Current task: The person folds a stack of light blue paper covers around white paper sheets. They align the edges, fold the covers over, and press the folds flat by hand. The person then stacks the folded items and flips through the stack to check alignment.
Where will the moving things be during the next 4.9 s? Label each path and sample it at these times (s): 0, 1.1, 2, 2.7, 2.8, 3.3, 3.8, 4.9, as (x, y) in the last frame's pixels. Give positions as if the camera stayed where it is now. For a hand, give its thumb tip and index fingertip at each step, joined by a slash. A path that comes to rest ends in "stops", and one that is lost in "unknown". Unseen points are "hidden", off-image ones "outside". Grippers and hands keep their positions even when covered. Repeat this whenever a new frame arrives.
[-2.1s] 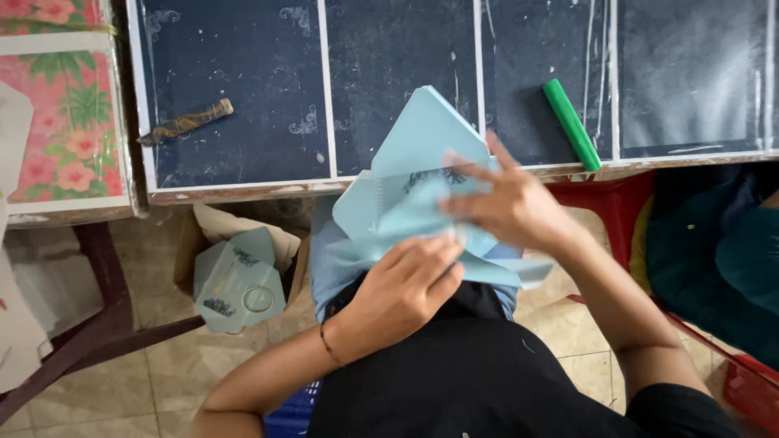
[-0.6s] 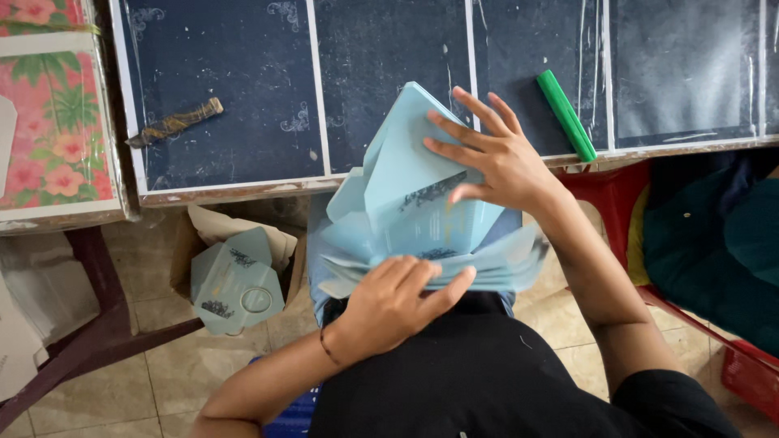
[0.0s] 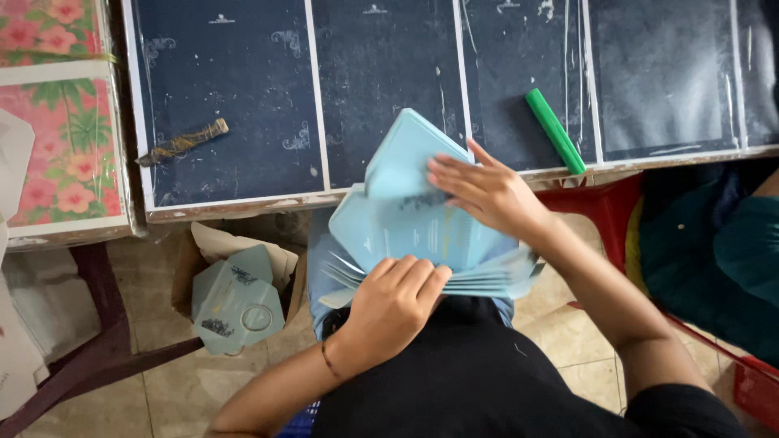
left hand: (442, 274)/(439, 276) (446, 264)/(433, 243) (457, 280)/(444, 261) (452, 283)/(460, 252) (445, 282)/(440, 274) (442, 284)/(463, 255) (449, 280)/(473, 256) (443, 281)/(448, 273)
right hand: (444, 202)/(429, 176) (448, 186)/(466, 190) (463, 273)/(442, 242) (444, 196)/(436, 158) (449, 194)/(447, 177) (446, 190)/(435, 150) (442, 205)/(432, 156) (468, 215)/(450, 174)

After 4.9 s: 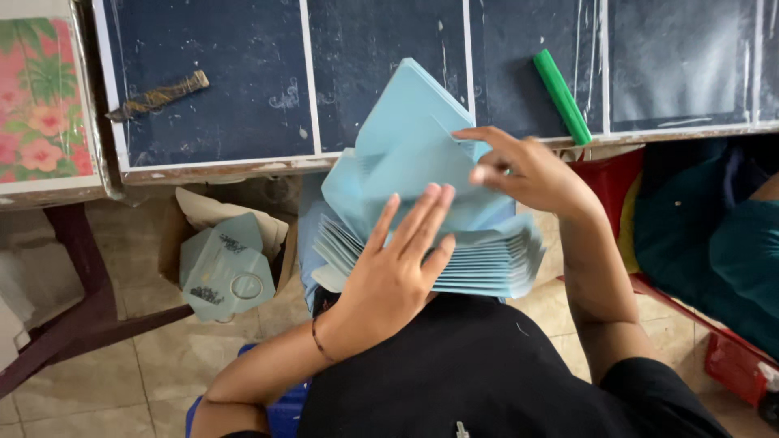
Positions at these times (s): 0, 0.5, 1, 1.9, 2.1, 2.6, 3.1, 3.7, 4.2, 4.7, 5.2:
stack of light blue paper covers: (420, 197) (417, 211) (419, 216) (423, 211) (421, 212) (423, 214) (419, 203) stops
left hand: (440, 249)/(446, 241) (423, 305)/(452, 293) (425, 312)/(455, 298) (437, 317)/(479, 259) (437, 283)/(461, 254) (422, 301)/(454, 264) (440, 293)/(459, 231) (435, 290)/(450, 235) (441, 308)/(433, 242) (432, 292)/(441, 253) (442, 296)/(444, 255)
right hand: (470, 180)/(452, 136) (438, 120)/(439, 79) (437, 120)/(443, 86) (457, 193)/(450, 175) (441, 174)/(426, 126) (449, 162)/(437, 145) (447, 183)/(437, 140) (447, 165)/(471, 165) (446, 117)/(459, 134) (444, 176)/(436, 171) (465, 184)/(449, 195)

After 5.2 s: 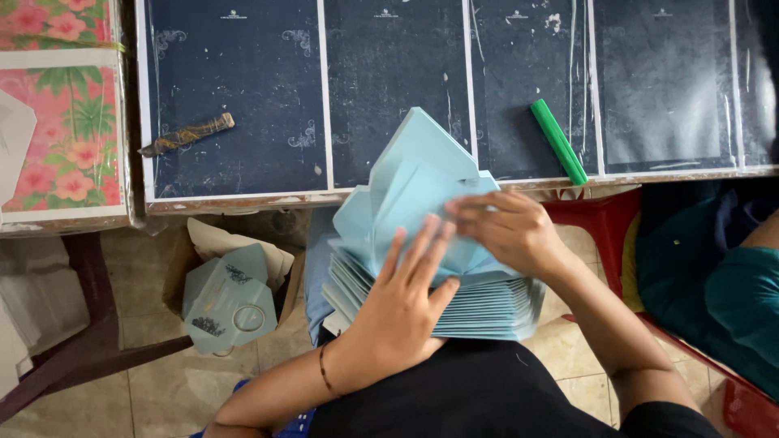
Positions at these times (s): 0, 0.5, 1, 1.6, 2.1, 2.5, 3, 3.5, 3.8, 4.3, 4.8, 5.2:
left hand: (448, 329)/(450, 288) (460, 331)/(442, 284) (445, 344)/(452, 276) (440, 337)/(447, 270) (442, 307)/(466, 254) (445, 339)/(486, 276) (485, 334)/(491, 257) (472, 302)/(486, 260) (471, 306)/(448, 278) (473, 308)/(448, 281) (474, 306)/(445, 278) (472, 317)/(450, 289)
right hand: (470, 221)/(455, 231) (447, 214)/(481, 220) (444, 194)/(468, 193) (447, 173)/(488, 180) (455, 164)/(454, 132) (452, 206)/(434, 158) (469, 199)/(457, 164) (466, 202)/(454, 166) (453, 208)/(463, 213) (459, 218)/(466, 224) (460, 229)/(457, 224) (451, 193)/(452, 183)

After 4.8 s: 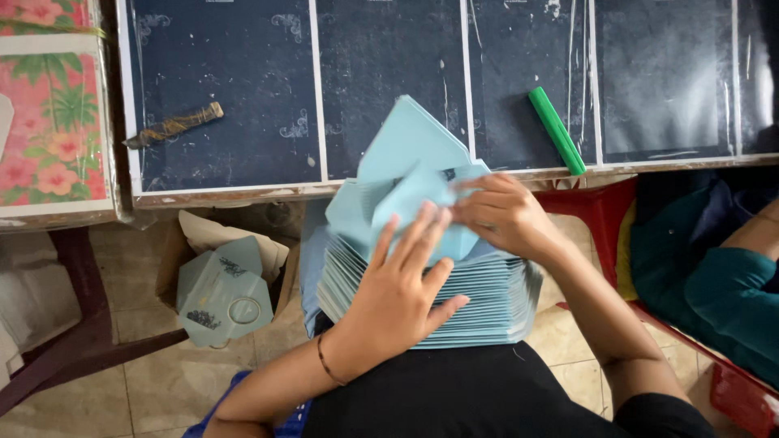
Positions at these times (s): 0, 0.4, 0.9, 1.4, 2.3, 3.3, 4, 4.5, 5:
left hand: (470, 297)/(441, 269) (468, 308)/(446, 280) (470, 303)/(444, 266) (471, 305)/(444, 265) (471, 292)/(440, 227) (473, 298)/(449, 241) (472, 289)/(446, 249) (473, 289)/(441, 244) (474, 295)/(449, 257)
right hand: (456, 219)/(453, 213) (447, 182)/(448, 172) (448, 179)/(445, 169) (442, 186)/(438, 167) (487, 180)/(499, 169) (462, 224)/(491, 233) (471, 217)/(452, 199) (435, 185)/(469, 195) (433, 193)/(422, 166)

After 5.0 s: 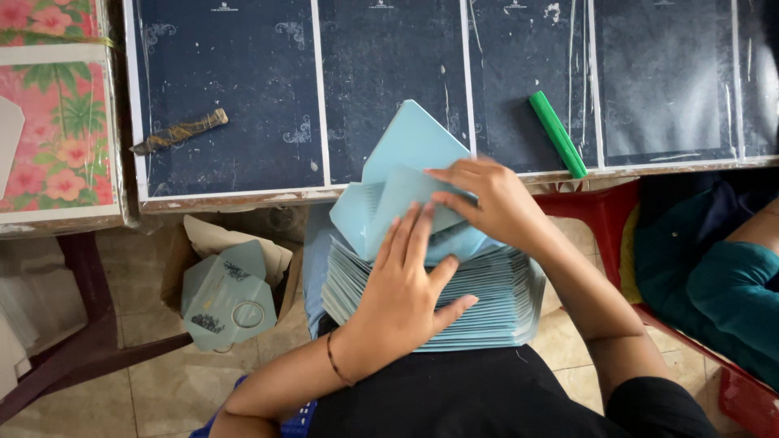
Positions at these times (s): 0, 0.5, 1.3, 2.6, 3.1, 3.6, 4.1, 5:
stack of light blue paper covers: (426, 243) (425, 245) (433, 266) (433, 251) (431, 241) (432, 241) (431, 238) (417, 215)
left hand: (476, 298)/(451, 261) (481, 293)/(452, 239) (478, 302)/(440, 266) (482, 292)/(448, 244) (480, 300)/(448, 255) (481, 295)/(466, 220) (478, 296)/(451, 235) (456, 214)/(406, 177)
right hand: (435, 198)/(424, 171) (462, 269)/(440, 227) (471, 212)/(462, 180) (440, 194)/(471, 187) (448, 158)/(469, 168) (455, 154)/(459, 97) (464, 112)/(469, 74) (548, 183)/(540, 177)

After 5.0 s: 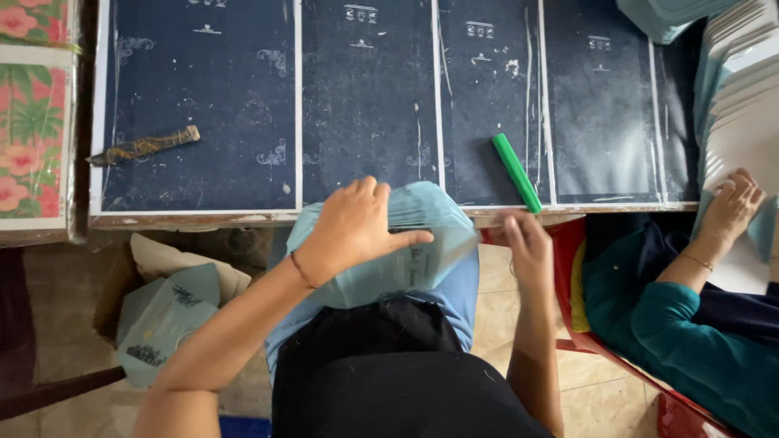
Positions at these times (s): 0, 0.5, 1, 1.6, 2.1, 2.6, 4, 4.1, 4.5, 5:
stack of light blue paper covers: (387, 243) (356, 172) (399, 244) (388, 236) (386, 241) (384, 247) stops
left hand: (425, 243)/(377, 206) (254, 191)/(252, 172) (333, 287)/(307, 246) (316, 251)/(233, 226) (412, 312)/(405, 316) (414, 299)/(412, 313) (407, 301)/(449, 289) (406, 309)/(414, 300) (406, 306)/(419, 295) (407, 310)/(416, 301)
right hand: (508, 218)/(501, 212) (469, 291)/(448, 218) (447, 252)/(475, 213) (416, 241)/(417, 203) (422, 239)/(420, 216) (427, 272)/(425, 271) (431, 248)/(431, 202) (428, 239)/(427, 209) (424, 235)/(424, 202) (429, 236)/(427, 229)

